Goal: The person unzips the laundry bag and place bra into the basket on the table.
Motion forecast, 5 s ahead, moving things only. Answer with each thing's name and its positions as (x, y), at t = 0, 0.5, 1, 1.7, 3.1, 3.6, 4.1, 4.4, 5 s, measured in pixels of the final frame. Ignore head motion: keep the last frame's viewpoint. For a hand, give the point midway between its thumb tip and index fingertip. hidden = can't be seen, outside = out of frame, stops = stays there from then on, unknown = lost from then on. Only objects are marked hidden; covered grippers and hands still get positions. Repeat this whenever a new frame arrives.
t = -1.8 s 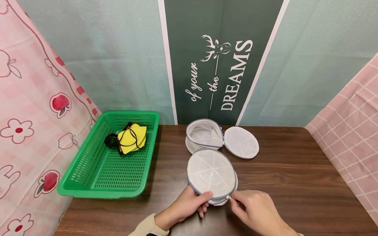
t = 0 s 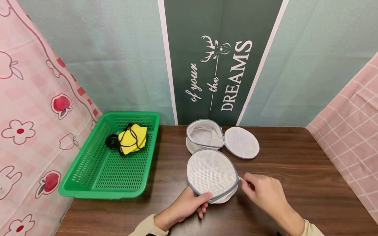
left hand: (215, 199) (215, 199) (215, 200) (211, 197) (207, 192) (213, 200) (210, 193) (208, 196) (213, 199)
right hand: (253, 187) (252, 182) (252, 179) (254, 185) (253, 197) (255, 197) (254, 198) (252, 200) (246, 203)

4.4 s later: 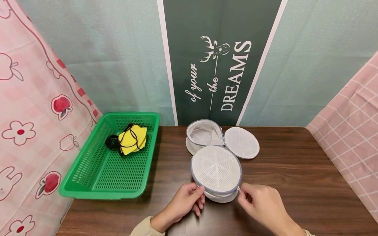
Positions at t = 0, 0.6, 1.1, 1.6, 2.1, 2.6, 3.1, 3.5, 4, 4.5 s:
left hand: (208, 196) (213, 199) (216, 201) (218, 204) (217, 204) stops
right hand: (252, 200) (247, 203) (241, 208) (235, 211) (232, 210) (232, 208) (235, 208) (237, 206) (243, 203) (246, 201)

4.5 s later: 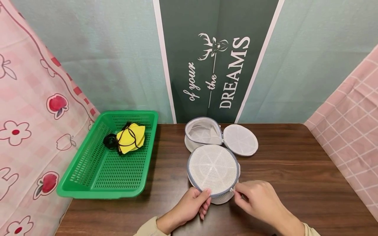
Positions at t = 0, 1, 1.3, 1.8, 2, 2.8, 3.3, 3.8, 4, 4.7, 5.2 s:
right hand: (246, 198) (252, 189) (253, 186) (255, 183) (255, 181) (256, 175) (257, 178) (255, 186) (252, 190) (240, 199) (235, 205)

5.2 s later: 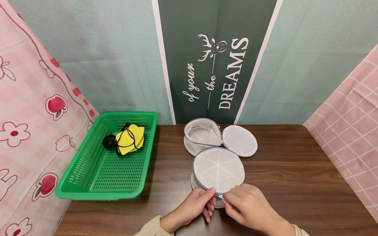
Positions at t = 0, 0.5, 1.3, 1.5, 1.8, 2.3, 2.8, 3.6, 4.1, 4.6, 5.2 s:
right hand: (234, 206) (229, 206) (231, 203) (233, 202) (239, 199) (244, 196) (247, 193) (253, 187) (255, 184) (255, 184) (252, 180)

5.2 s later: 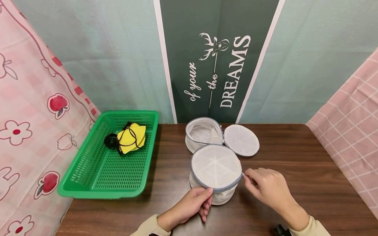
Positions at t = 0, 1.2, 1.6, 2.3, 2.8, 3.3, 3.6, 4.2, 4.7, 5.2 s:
left hand: (216, 201) (206, 197) (196, 179) (197, 170) (199, 171) (201, 175) stops
right hand: (253, 180) (256, 180) (243, 180) (223, 181) (211, 182) (209, 186) (208, 185) (210, 185) (216, 179) (231, 169)

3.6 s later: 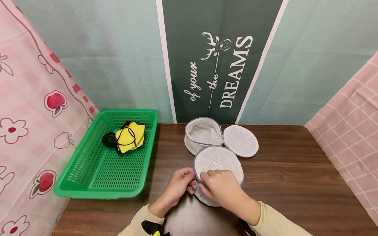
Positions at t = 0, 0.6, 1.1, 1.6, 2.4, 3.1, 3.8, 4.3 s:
right hand: (207, 186) (210, 186) (216, 181) (231, 171) (267, 156) (287, 160) (296, 172) (293, 176)

